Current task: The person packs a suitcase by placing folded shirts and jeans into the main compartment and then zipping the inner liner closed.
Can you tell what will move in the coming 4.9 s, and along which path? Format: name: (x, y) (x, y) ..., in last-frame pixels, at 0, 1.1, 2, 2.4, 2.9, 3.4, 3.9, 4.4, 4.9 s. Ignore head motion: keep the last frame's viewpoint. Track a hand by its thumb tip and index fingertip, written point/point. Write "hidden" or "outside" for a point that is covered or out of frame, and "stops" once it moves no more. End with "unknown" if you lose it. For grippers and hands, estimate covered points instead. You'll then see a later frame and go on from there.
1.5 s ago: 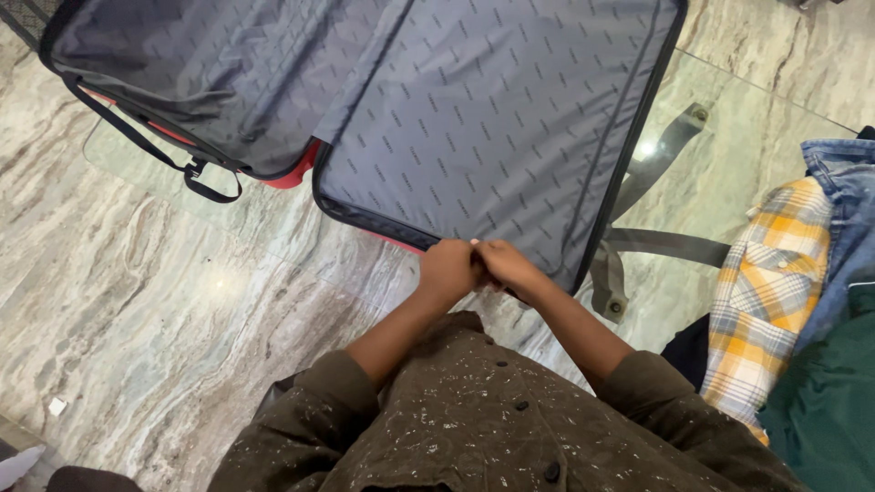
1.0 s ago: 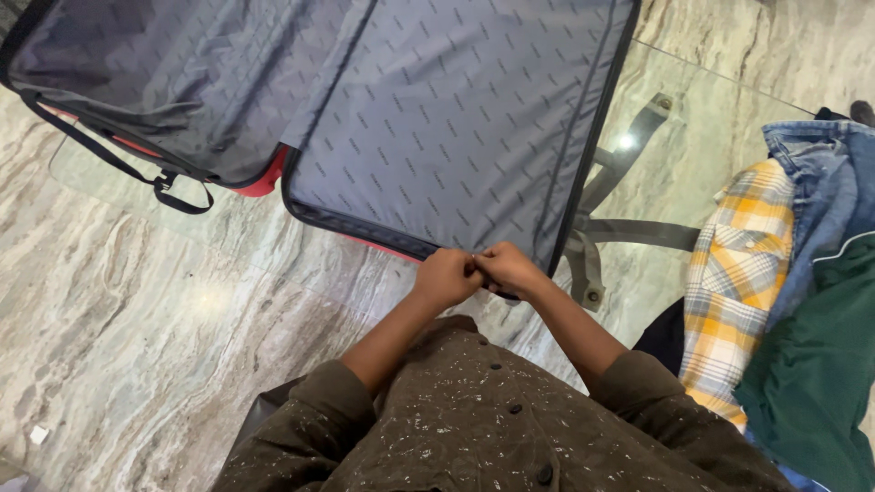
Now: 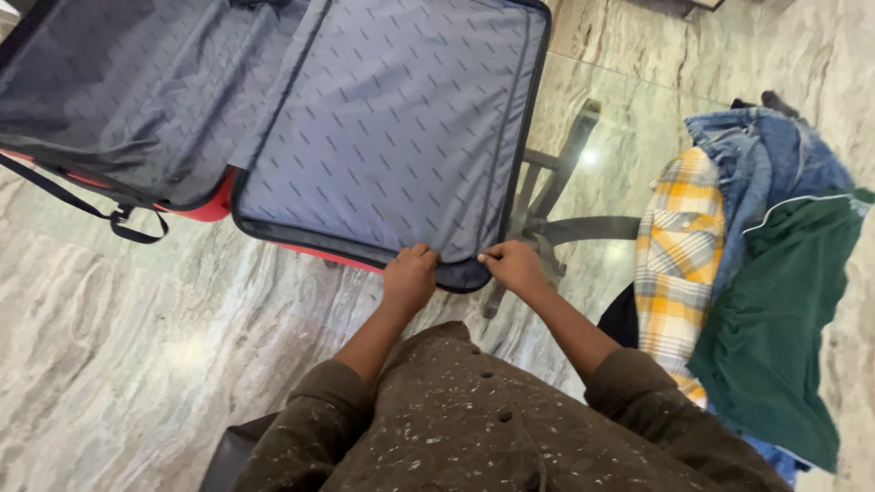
gray zippered suitcase liner flap: (394, 126) (393, 115) (397, 104) (401, 89) (405, 91) (415, 89) (433, 58) stops
left hand: (429, 264)/(435, 261) (431, 271)/(426, 271) (425, 263)/(423, 259) (487, 164)/(493, 144) (508, 148)/(506, 145) (509, 153)/(511, 146) (527, 112)/(526, 111) (537, 87)/(537, 84) (554, 59)/(554, 55)
right hand: (478, 259)/(485, 254) (496, 198)/(503, 198) (505, 162)/(509, 161) (510, 147)/(515, 146) (561, 218)/(561, 231) (572, 254)/(574, 265) (578, 257)/(579, 266) stops

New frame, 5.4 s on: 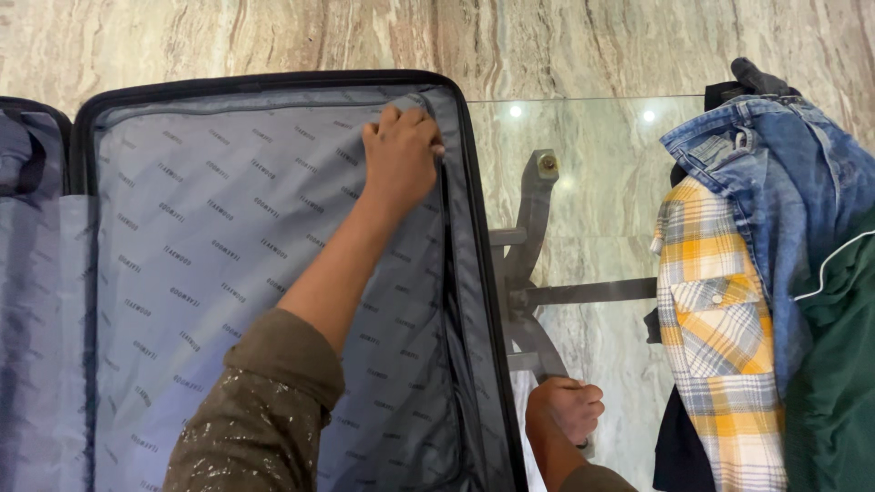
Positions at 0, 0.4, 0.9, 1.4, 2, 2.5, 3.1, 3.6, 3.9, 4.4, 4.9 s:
gray zippered suitcase liner flap: (260, 294) (254, 275) (245, 274) (337, 300) (297, 303) (280, 308) (286, 308) (262, 326) (262, 326) (207, 367) (219, 345)
left hand: (439, 147)/(437, 143) (435, 104)/(429, 105) (405, 79)/(394, 82) (346, 84)/(335, 87) (251, 98)/(239, 101) (152, 104)/(139, 107) (92, 114)/(80, 118) (184, 172)/(180, 182) (414, 393)/(405, 339) (325, 377)/(316, 367) (263, 395)/(272, 387)
right hand: (581, 381)/(584, 395) (581, 378)/(585, 391) (582, 377)/(585, 390) (583, 376)/(587, 389) (577, 378)/(580, 392) (573, 372)/(576, 386) (577, 382)/(575, 390) (576, 374)/(579, 386) (573, 377)/(577, 390) (545, 379)/(554, 384) (431, 444)/(440, 420)

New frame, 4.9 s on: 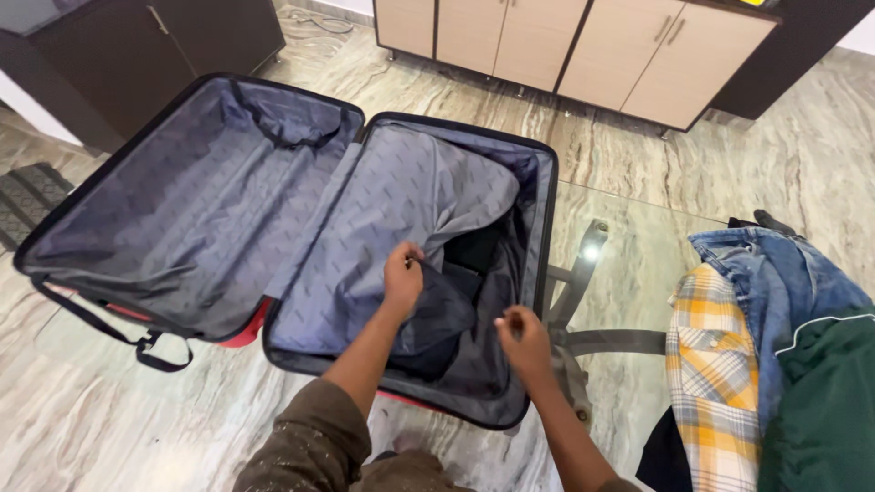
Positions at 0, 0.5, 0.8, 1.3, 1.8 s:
gray zippered suitcase liner flap: (390, 239) (391, 232) (372, 232) (296, 243) (284, 237)
left hand: (413, 261)/(422, 256) (374, 263)/(386, 253) (296, 240)/(307, 229) (194, 213)/(193, 209) (176, 237)/(152, 224)
right hand: (501, 323)/(510, 317) (431, 327)/(447, 286) (366, 297)/(372, 288) (351, 269)/(357, 269) (423, 300)/(465, 305)

